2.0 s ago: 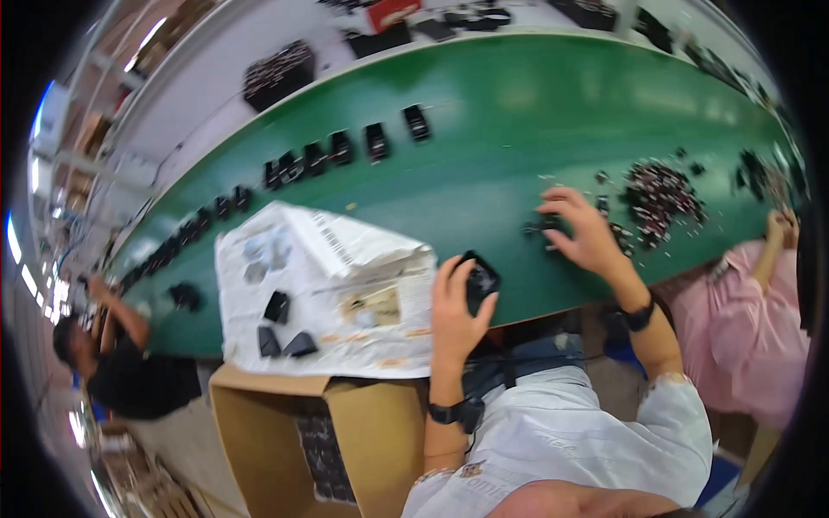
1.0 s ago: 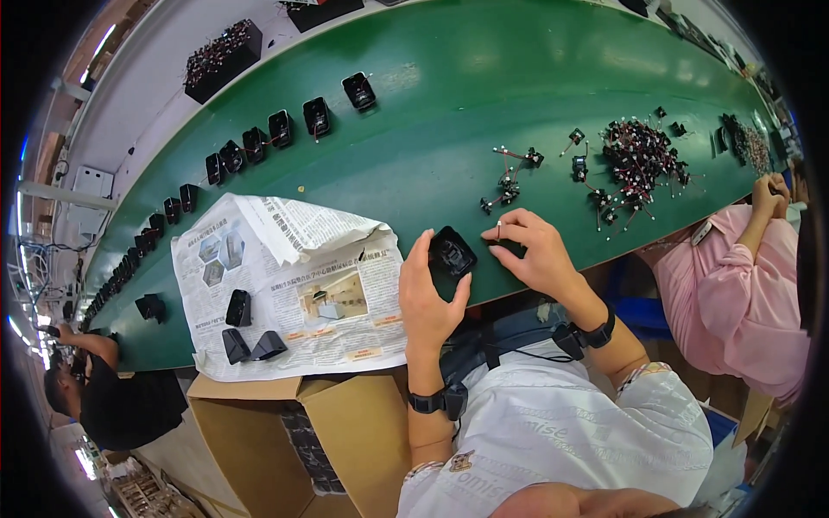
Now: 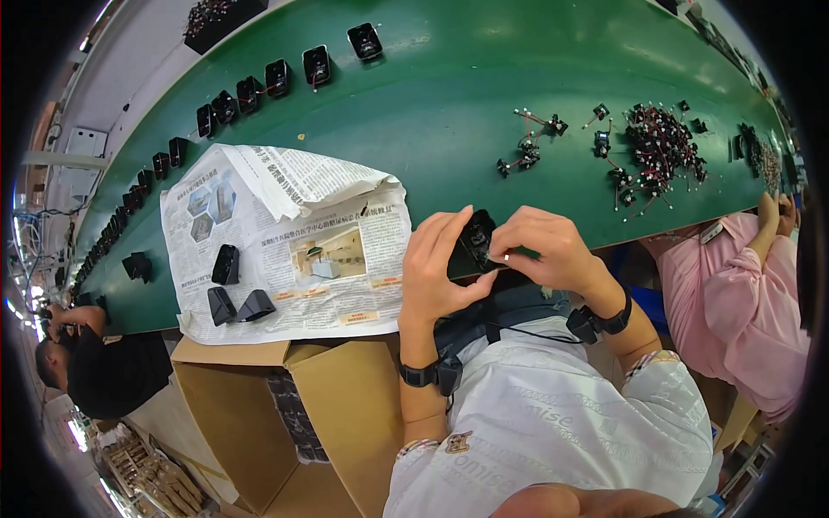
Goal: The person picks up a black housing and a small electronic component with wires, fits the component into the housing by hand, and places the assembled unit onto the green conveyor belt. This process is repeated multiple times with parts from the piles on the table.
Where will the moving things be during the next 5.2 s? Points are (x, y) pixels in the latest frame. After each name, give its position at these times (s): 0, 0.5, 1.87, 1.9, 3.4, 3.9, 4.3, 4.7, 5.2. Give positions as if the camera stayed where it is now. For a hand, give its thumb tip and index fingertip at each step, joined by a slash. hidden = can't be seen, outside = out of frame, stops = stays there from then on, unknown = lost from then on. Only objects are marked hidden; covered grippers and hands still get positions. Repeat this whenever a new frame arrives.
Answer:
black plastic housing: (477, 240) (478, 243) (507, 207) (501, 206) (420, 21) (424, 26) (391, 25) stops
black plastic housing: (255, 306) (255, 306) (255, 306) (255, 306) (254, 311) (266, 292) (269, 295) (334, 266) (396, 242)
small wired electronic component: (556, 126) (556, 126) (556, 126) (556, 126) (556, 126) (556, 126) (556, 126) (561, 135) (567, 166)
left hand: (484, 267)/(469, 210) (486, 262)/(470, 209) (516, 247)/(480, 179) (515, 245)/(477, 177) (301, 261)/(270, 265) (300, 268)/(270, 271) (274, 293)/(254, 290) (342, 259)/(318, 249) (415, 244)/(381, 214)
right hand: (500, 258)/(499, 252) (503, 253)/(501, 247) (526, 215)/(517, 192) (527, 219)/(517, 194) (443, 38)/(427, 25) (448, 40)/(421, 17) (539, 90)/(524, 65) (562, 149)/(569, 123) (568, 179)/(572, 166)

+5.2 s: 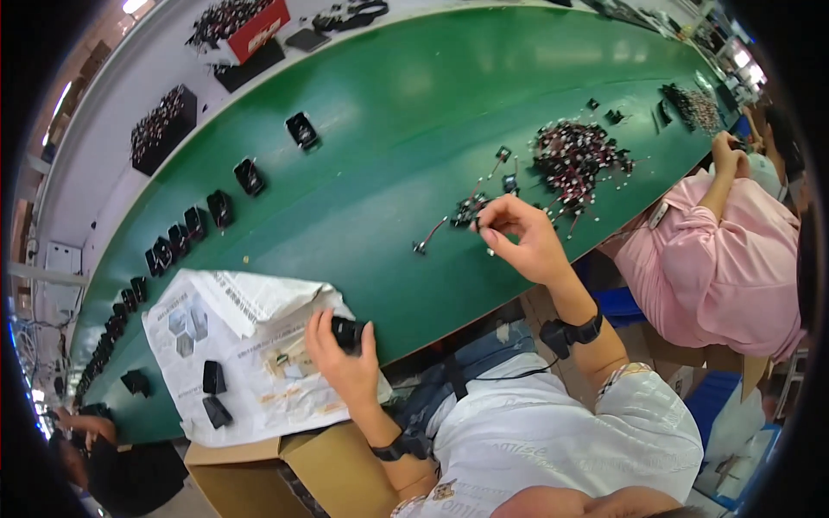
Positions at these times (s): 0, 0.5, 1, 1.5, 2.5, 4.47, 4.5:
black plastic housing: (347, 334) (411, 303) (403, 303) (403, 303) (403, 303) (416, 333) (417, 335)
small wired electronic component: (478, 224) (457, 291) (439, 318) (434, 329) (436, 335) (436, 342) (433, 346)
left hand: (366, 330)/(328, 312) (425, 321)/(389, 287) (446, 331)/(427, 312) (428, 335)/(425, 315) (434, 344)/(420, 312) (449, 333)/(403, 303) (451, 335)/(403, 304)
right hand: (483, 235)/(483, 222) (464, 292)/(459, 284) (451, 319)/(447, 309) (453, 332)/(438, 320) (449, 324)/(438, 318) (446, 332)/(449, 327) (443, 339)/(446, 334)

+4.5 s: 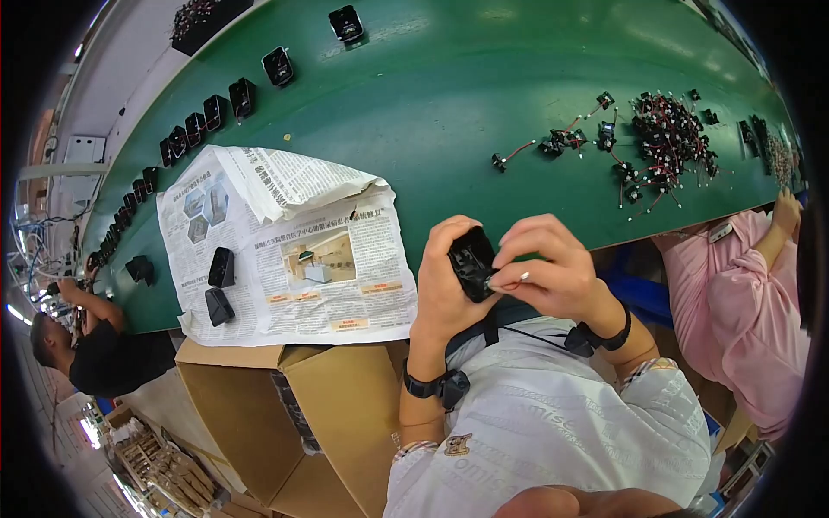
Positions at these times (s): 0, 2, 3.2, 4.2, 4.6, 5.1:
black plastic housing: (473, 263) (365, 25) stops
black plastic housing: (222, 267) (222, 267) (267, 226) (454, 285) (466, 274) (471, 270)
small wired electronic component: (497, 162) (497, 162) (515, 228) (469, 303) (478, 290) (476, 283)
left hand: (504, 272)/(467, 223) (238, 322)/(224, 305) (300, 214)/(265, 212) (477, 300)/(442, 246) (485, 296)/(457, 229) (488, 290)/(450, 223)
right hand: (501, 275)/(509, 271) (418, 35)/(416, 14) (522, 230)/(521, 223) (483, 289)/(477, 283) (497, 285)/(497, 275) (488, 278)/(487, 270)

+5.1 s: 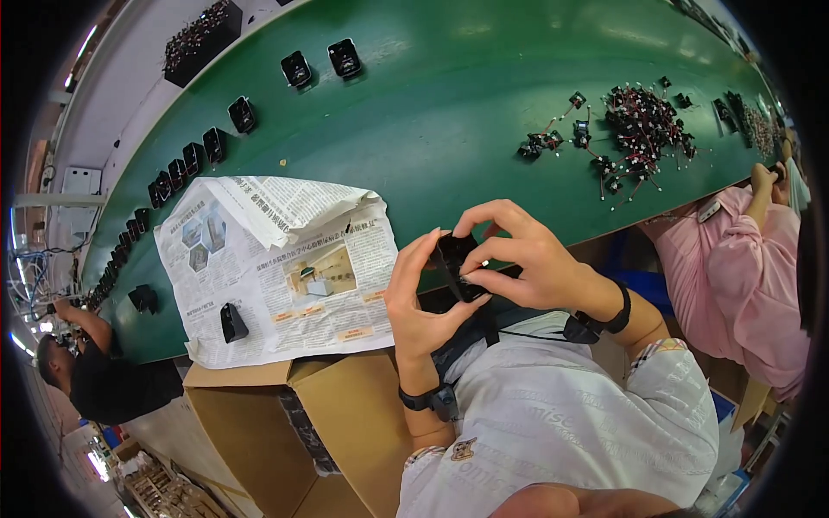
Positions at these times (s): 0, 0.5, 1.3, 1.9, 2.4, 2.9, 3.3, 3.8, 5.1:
black plastic housing: (460, 265) (455, 258) (394, 25) (376, 39) stops
black plastic housing: (233, 322) (233, 322) hidden hidden (403, 238) (435, 229) (425, 228) (413, 216) (411, 207)
small wired electronic component: (530, 149) (530, 149) (530, 149) (530, 149) (520, 162) (509, 175) (484, 205) (496, 176) (487, 236)
left hand: (482, 290)/(439, 229) (482, 282)/(427, 232) (248, 287)/(217, 307) (266, 288)/(250, 302) (425, 267)/(410, 260) (450, 241)/(419, 212) (442, 235)/(415, 201) (426, 202)/(416, 185) (485, 255)/(475, 230)
right hand: (480, 278)/(478, 270) (473, 275)/(468, 266) (403, 48)/(402, 40) (442, 124)/(433, 107) (500, 186)/(493, 168) (501, 193)/(499, 173) (466, 223)/(462, 201) (470, 188)/(471, 172) (497, 245)/(498, 234)

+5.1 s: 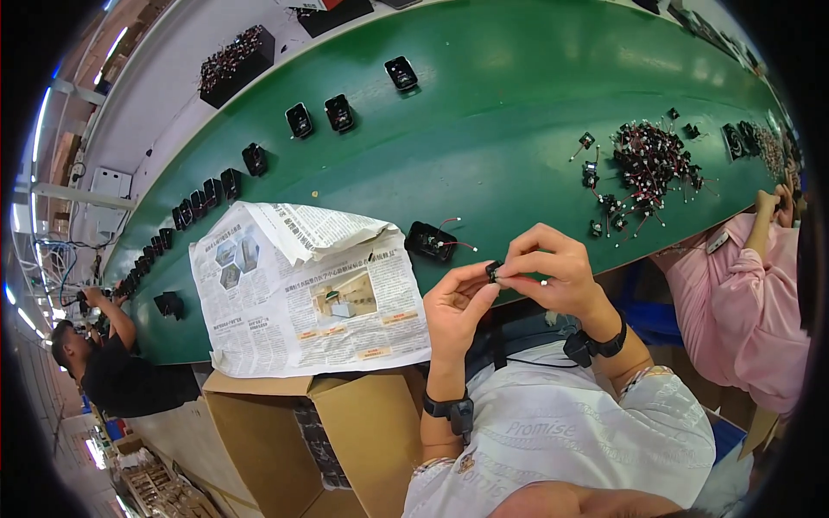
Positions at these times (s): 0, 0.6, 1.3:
black plastic housing: (430, 242) (435, 251) (408, 218)
small wired electronic component: (494, 272) (512, 238) (518, 228)
left hand: (494, 288)/(486, 265) (452, 259)/(417, 219) (416, 239)/(397, 185)
right hand: (505, 279)/(505, 270) (517, 237)/(518, 231) (529, 231)/(531, 225)

